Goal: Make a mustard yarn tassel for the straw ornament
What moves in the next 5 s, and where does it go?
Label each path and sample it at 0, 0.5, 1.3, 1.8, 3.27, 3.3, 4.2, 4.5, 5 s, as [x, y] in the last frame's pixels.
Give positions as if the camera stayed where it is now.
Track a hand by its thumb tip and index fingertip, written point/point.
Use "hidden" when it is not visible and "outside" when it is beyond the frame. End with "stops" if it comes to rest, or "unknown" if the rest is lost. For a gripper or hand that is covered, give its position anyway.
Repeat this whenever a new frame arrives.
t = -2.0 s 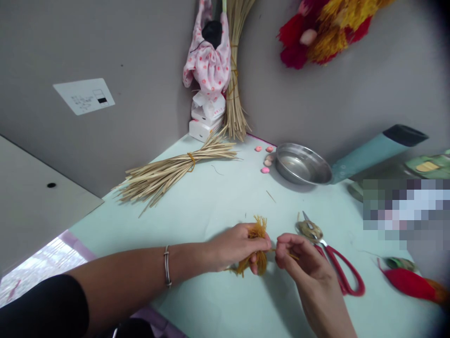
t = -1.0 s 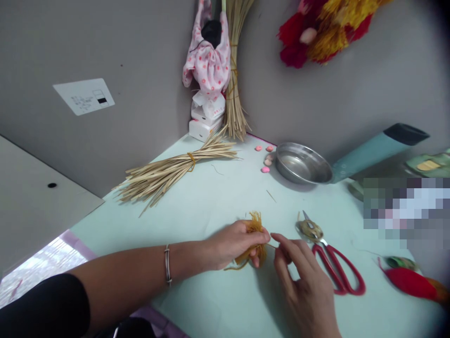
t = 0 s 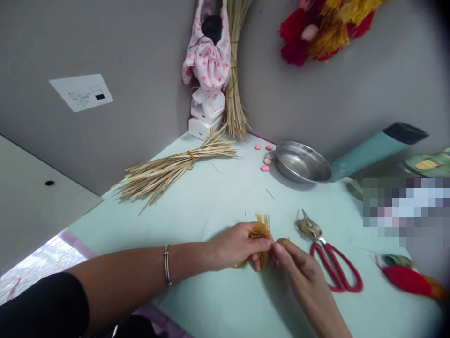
left hand: [278, 243]/[271, 248] [272, 243]/[270, 241] [272, 244]/[269, 246] [268, 237]/[263, 244] [281, 248]/[274, 248] [280, 246]/[273, 247] [274, 243]/[272, 242] [275, 243]/[271, 243] [273, 247]/[271, 246]
right hand: [276, 246]/[274, 265] [273, 246]/[272, 249] [277, 244]/[277, 242] [278, 254]/[267, 244] [288, 241]/[270, 249] [283, 243]/[269, 254] [278, 242]/[276, 253] [276, 245]/[273, 248] [273, 246]/[271, 250]

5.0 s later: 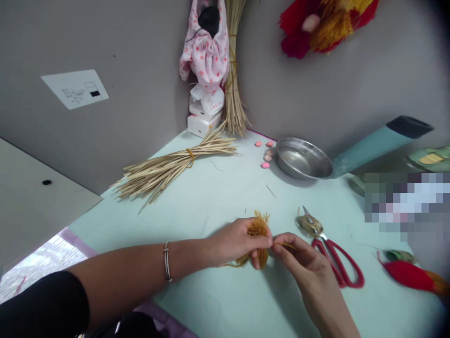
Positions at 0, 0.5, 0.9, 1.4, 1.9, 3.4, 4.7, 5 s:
left hand: [273, 243]/[271, 243] [277, 236]/[270, 238] [274, 239]/[269, 241] [271, 233]/[265, 236] [280, 246]/[272, 246] [276, 243]/[272, 241] [279, 243]/[272, 242] [277, 236]/[272, 237]
right hand: [274, 243]/[272, 247] [280, 240]/[275, 234] [285, 243]/[280, 238] [298, 239]/[290, 224] [279, 243]/[279, 264] [291, 237]/[282, 245] [274, 245]/[276, 250] [275, 245]/[273, 251]

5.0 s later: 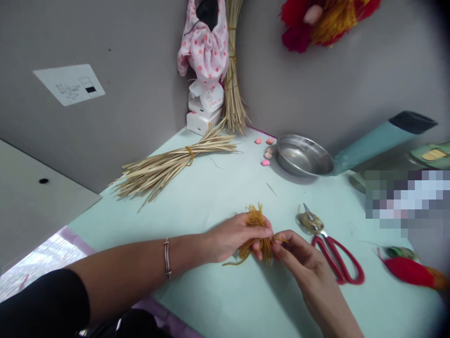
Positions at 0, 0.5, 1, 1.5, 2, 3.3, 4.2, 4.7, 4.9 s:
left hand: [277, 233]/[272, 235] [275, 239]/[271, 238] [270, 235]/[267, 235] [276, 238]/[272, 239] [275, 243]/[273, 242] [278, 228]/[273, 234] [282, 237]/[275, 242] [282, 240]/[275, 240] [278, 238]/[272, 237]
right hand: [275, 242]/[273, 248] [284, 238]/[281, 231] [291, 238]/[283, 226] [276, 240]/[273, 253] [277, 240]/[275, 246] [274, 241]/[273, 246] [282, 239]/[280, 242] [280, 240]/[280, 244] [287, 234]/[287, 236]

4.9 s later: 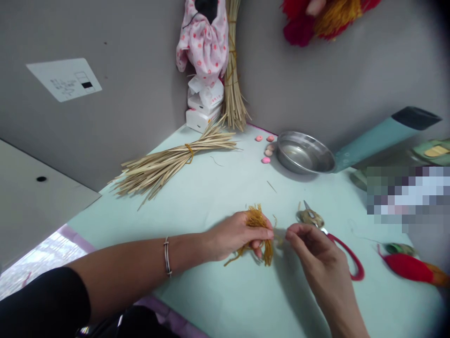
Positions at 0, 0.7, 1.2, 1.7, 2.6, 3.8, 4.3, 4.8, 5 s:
mustard yarn tassel: [259, 233] [258, 233] [260, 234] [260, 235] [261, 238] [261, 239] [261, 241] stops
left hand: [279, 236]/[273, 234] [278, 234]/[272, 233] [277, 228]/[271, 236] [280, 237]/[273, 239] [287, 245]/[275, 242] [279, 245]/[275, 243] [280, 248]/[275, 244] [281, 254]/[278, 248] [281, 247]/[278, 244]
right hand: [288, 232]/[288, 233] [298, 229]/[289, 225] [281, 234]/[278, 244] [279, 237]/[276, 243] [278, 240]/[276, 245] [285, 235]/[285, 222] [285, 240]/[284, 230] [287, 236]/[283, 232] [296, 234]/[290, 225]

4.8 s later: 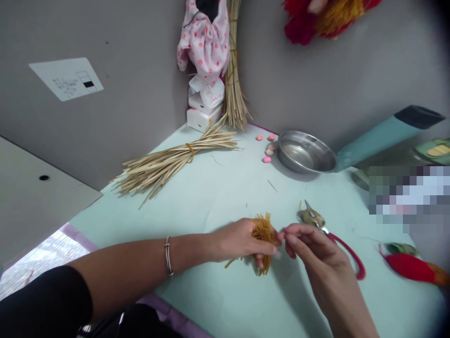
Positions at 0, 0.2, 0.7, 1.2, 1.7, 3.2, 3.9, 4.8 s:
mustard yarn tassel: [263, 241] [264, 241] [266, 249] [262, 234] [262, 235] [256, 228] [258, 234] [261, 238]
left hand: [281, 253]/[279, 247] [282, 246]/[279, 243] [282, 251]/[283, 257] [275, 227]/[278, 234] [271, 235]/[274, 232] [271, 224]/[269, 229] [274, 234]/[272, 235] [277, 237]/[274, 238]
right hand: [287, 235]/[284, 231] [296, 232]/[291, 224] [296, 233]/[291, 225] [272, 243]/[267, 238] [279, 237]/[277, 243] [272, 242]/[269, 243] [289, 231]/[287, 232] [278, 238]/[276, 237]

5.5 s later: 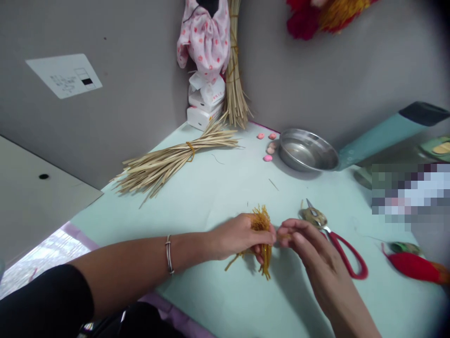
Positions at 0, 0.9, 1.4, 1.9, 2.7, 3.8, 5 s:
left hand: [279, 241]/[275, 241] [276, 240]/[276, 240] [276, 238]/[274, 239] [278, 231]/[273, 233] [275, 223]/[269, 231] [276, 229]/[270, 237] [274, 228]/[270, 236]
right hand: [290, 232]/[283, 226] [279, 237]/[277, 243] [276, 242]/[276, 247] [276, 241]/[279, 248] [291, 233]/[292, 238] [277, 237]/[283, 239] [274, 237]/[272, 236]

